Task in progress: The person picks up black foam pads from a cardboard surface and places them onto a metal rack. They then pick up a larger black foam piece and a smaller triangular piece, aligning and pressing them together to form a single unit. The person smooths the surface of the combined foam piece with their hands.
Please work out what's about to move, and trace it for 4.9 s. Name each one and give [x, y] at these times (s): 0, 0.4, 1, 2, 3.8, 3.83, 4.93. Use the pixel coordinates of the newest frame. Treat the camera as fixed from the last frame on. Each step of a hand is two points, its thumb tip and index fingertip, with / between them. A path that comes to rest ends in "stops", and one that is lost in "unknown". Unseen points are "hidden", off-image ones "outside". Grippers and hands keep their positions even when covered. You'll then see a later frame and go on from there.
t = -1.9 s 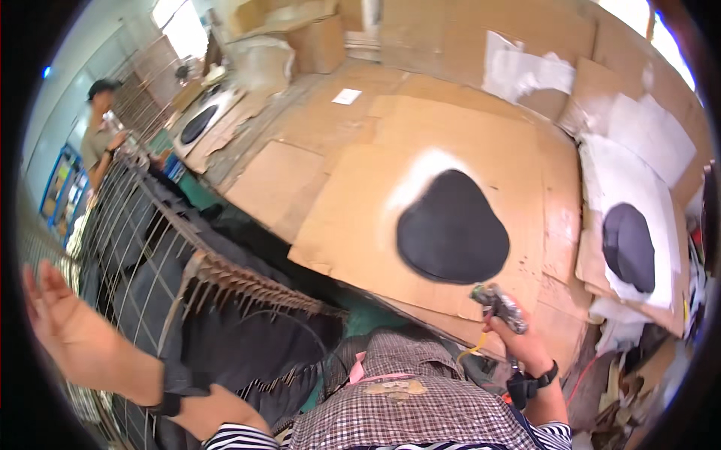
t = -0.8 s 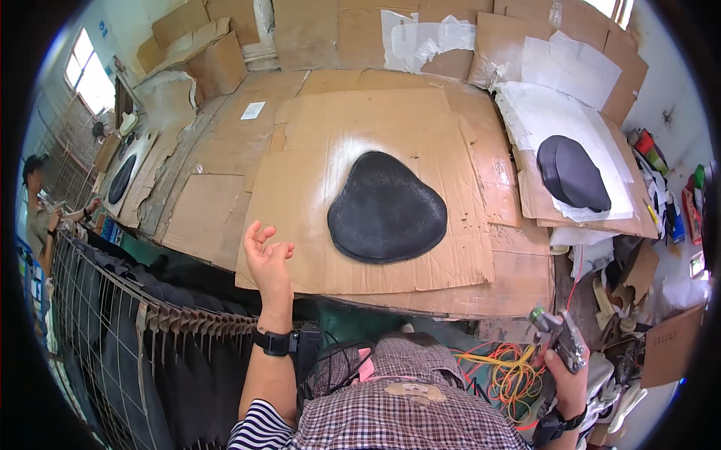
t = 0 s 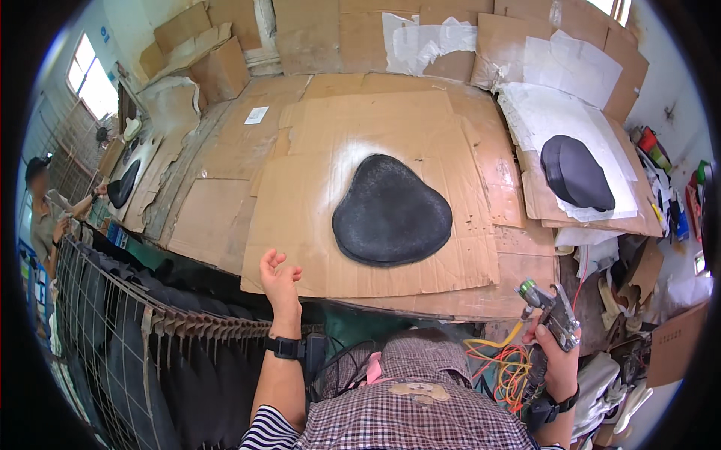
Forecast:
metal spray gun: [553, 312] [544, 347] [561, 295] [578, 311] [415, 219] [414, 217] [333, 314]
black foam pad: [391, 213] [391, 213] [391, 213] [391, 213] [316, 68] [305, 68] outside
left hand: [290, 266]/[276, 249] [316, 266]/[310, 257] [340, 256]/[339, 252] [345, 242]/[342, 240] [255, 60]/[256, 33] [236, 64]/[237, 35] unknown
right hand: [537, 328]/[543, 305] [531, 367]/[536, 328] [548, 319]/[549, 285] [567, 336]/[568, 304] [409, 217]/[406, 222] [408, 220]/[405, 225] [338, 321]/[340, 321]

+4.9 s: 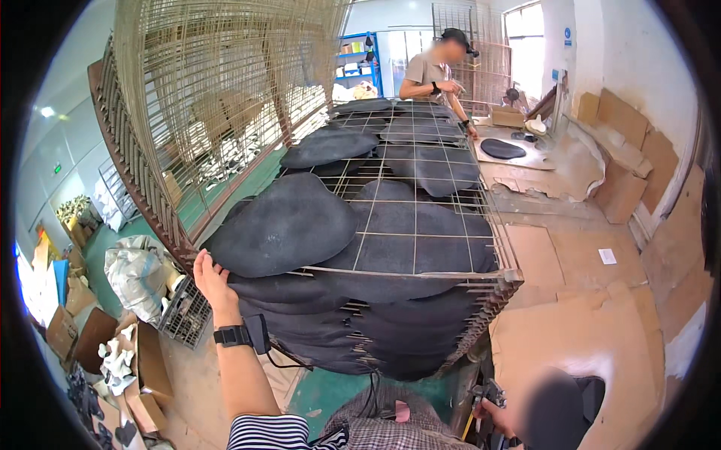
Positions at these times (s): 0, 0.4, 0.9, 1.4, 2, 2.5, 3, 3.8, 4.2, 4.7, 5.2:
metal spray gun: [489, 395] [511, 424] hidden hidden hidden outside outside hidden hidden hidden outside
black foam pad: [282, 225] [331, 238] hidden hidden hidden hidden hidden hidden hidden hidden hidden
black foam pad: [560, 411] [560, 411] [560, 411] [560, 411] [560, 411] [560, 411] [560, 411] [560, 411] [560, 411] [561, 411] [589, 415]
left hand: [212, 256]/[201, 249] [327, 250]/[314, 227] [552, 327]/[563, 310] [551, 345]/[562, 334] [537, 344]/[546, 335] [532, 351]/[541, 345] [524, 363]/[530, 359] [529, 385]/[533, 379] [530, 385]/[531, 382] [536, 387]/[536, 379] [594, 400]/[603, 392]
right hand: [484, 400]/[482, 401] [500, 430]/[509, 417] unknown

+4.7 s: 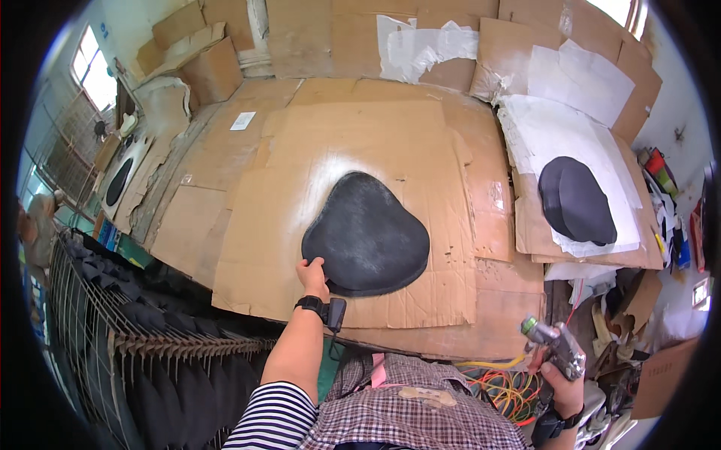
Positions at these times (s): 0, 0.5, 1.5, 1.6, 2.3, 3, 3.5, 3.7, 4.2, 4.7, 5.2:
metal spray gun: [557, 345] [428, 289] [409, 267] [414, 270] [521, 384] [513, 408] [456, 410] [476, 381] [500, 394] [496, 389] [506, 413]
black foam pad: [364, 235] [377, 212] [281, 71] [274, 80] [211, 285] [201, 273] [216, 279] [218, 289] [215, 284] [225, 280] [238, 272]
left hand: [321, 261]/[313, 257] [358, 203]/[356, 187] [196, 65]/[197, 46] [177, 84]/[179, 61] [159, 255]/[161, 242] [166, 260]/[162, 245] [170, 263]/[167, 246] [172, 267]/[171, 252] [177, 267]/[179, 252] [186, 263]/[188, 247] [194, 255]/[194, 240]
right hand: [540, 367]/[549, 330] [421, 309]/[415, 285] [405, 271]/[398, 269] [411, 277]/[405, 273] [500, 401]/[513, 366] [489, 421]/[512, 386] [433, 428]/[453, 389] [451, 398]/[473, 361] [468, 417]/[497, 370] [467, 414]/[489, 370] [481, 433]/[508, 392]

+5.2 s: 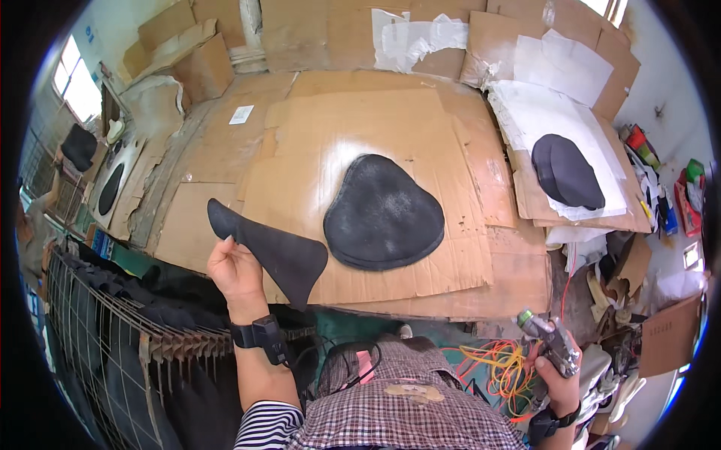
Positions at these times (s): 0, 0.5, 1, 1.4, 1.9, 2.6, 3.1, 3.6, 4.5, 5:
metal spray gun: [551, 340] [555, 361] [571, 344] [550, 286] [461, 252] [391, 263] [421, 264] [505, 291] [496, 282] [469, 270]
black foam pad: [276, 253] [285, 253] [283, 258] [276, 248] [73, 180] [66, 296] [46, 298] stops
black foam pad: [383, 215] [383, 215] [383, 215] [383, 215] [383, 215] [383, 215] [383, 215] [383, 215] [409, 121] [348, 108]
left hand: [225, 241]/[225, 225] [237, 238]/[233, 219] [228, 242]/[228, 224] [219, 228]/[214, 208] unknown
right hand: [537, 360]/[547, 324] [538, 381]/[547, 345] [560, 361]/[564, 329] [547, 308]/[545, 273] [465, 270]/[454, 264] [386, 290]/[368, 261] [423, 287]/[410, 264] [496, 310]/[495, 285] [491, 299]/[487, 277] [469, 290]/[461, 268]

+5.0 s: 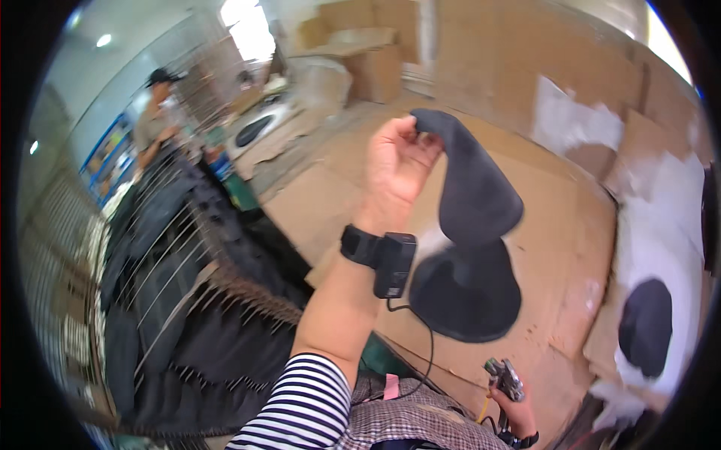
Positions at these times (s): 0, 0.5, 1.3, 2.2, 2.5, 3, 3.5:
metal spray gun: [505, 378] [461, 352] [447, 364] [539, 399] [524, 443] outside outside
black foam pad: [475, 183] [140, 211] [174, 271] stops
left hand: [409, 118]/[415, 114] [106, 258]/[106, 248] [147, 342]/[138, 344] [296, 264]/[310, 277] [354, 247]/[366, 267] [347, 246]/[357, 249] [347, 251]/[353, 251]
right hand: [492, 395]/[500, 372] [456, 371]/[453, 347] [444, 377]/[438, 352] [517, 412]/[534, 386] outside/[526, 431] outside/[488, 439] outside

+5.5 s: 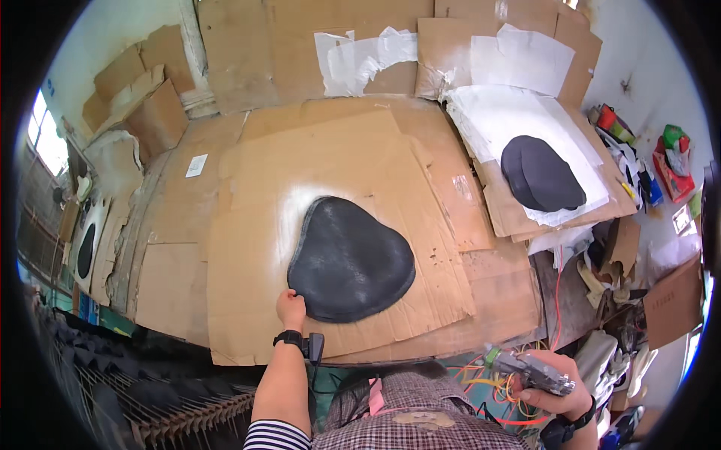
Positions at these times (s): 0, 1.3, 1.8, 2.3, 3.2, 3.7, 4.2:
metal spray gun: [530, 370] [557, 341] [527, 335] [462, 317] [324, 390] [312, 412] [487, 326]
black foam pad: [349, 260] [348, 259] [362, 178] [214, 98] hidden hidden hidden
left hand: [296, 298]/[292, 294] [313, 294]/[302, 285] [312, 153]/[301, 137] [130, 43]/[129, 44] unknown
right hand: [522, 394]/[521, 354] [545, 366]/[546, 329] [519, 361]/[516, 326] [466, 340]/[449, 313] [341, 405]/[340, 402] [331, 429]/[306, 411] [479, 351]/[471, 321]

